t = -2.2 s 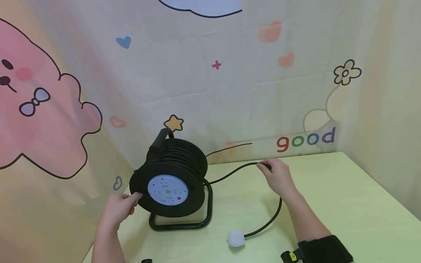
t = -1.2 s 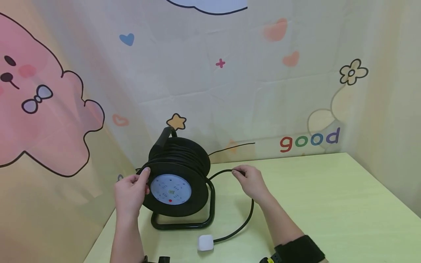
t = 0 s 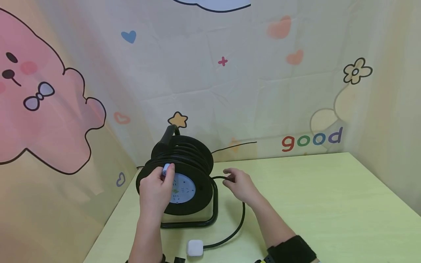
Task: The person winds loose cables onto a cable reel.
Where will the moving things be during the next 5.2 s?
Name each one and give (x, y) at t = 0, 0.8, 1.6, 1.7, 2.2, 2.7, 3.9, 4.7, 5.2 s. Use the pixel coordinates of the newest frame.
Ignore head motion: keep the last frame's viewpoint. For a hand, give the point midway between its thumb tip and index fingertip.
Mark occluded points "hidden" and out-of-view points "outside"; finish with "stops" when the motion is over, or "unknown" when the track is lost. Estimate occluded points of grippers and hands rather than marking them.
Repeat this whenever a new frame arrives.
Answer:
black cable with white plug: (243, 207) (261, 172) (274, 169) (274, 169) (269, 170) (253, 177) (228, 190) (255, 189) (257, 186)
left hand: (175, 171) (174, 172) (172, 171) (173, 171) (179, 172) (200, 180) (209, 200) stops
right hand: (226, 174) (257, 173) (277, 171) (277, 171) (271, 172) (255, 178) (230, 191) (257, 191) (259, 185)

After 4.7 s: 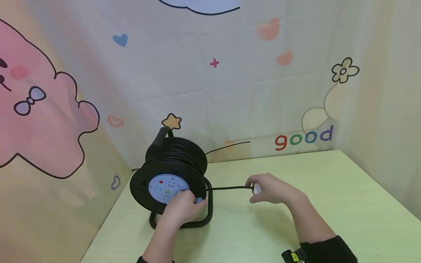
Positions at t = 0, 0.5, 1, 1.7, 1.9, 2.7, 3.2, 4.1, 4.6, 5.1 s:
black cable with white plug: (247, 188) (249, 185) (246, 186) (223, 200) (218, 199) (207, 205) (196, 215) stops
left hand: (202, 201) (202, 202) (200, 204) (183, 213) (176, 215) (163, 212) (158, 209) (145, 198) (146, 184) (151, 174)
right hand: (249, 189) (252, 183) (248, 184) (227, 196) (221, 196) (211, 199) (214, 178) (212, 166) stops

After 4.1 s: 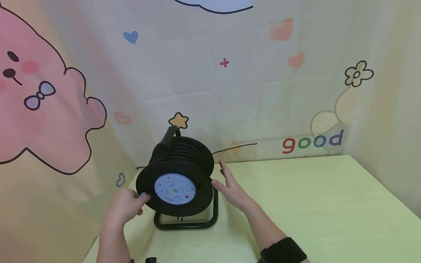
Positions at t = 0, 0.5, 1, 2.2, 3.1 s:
left hand: (151, 197) (153, 184) (158, 173) (190, 173) (208, 190)

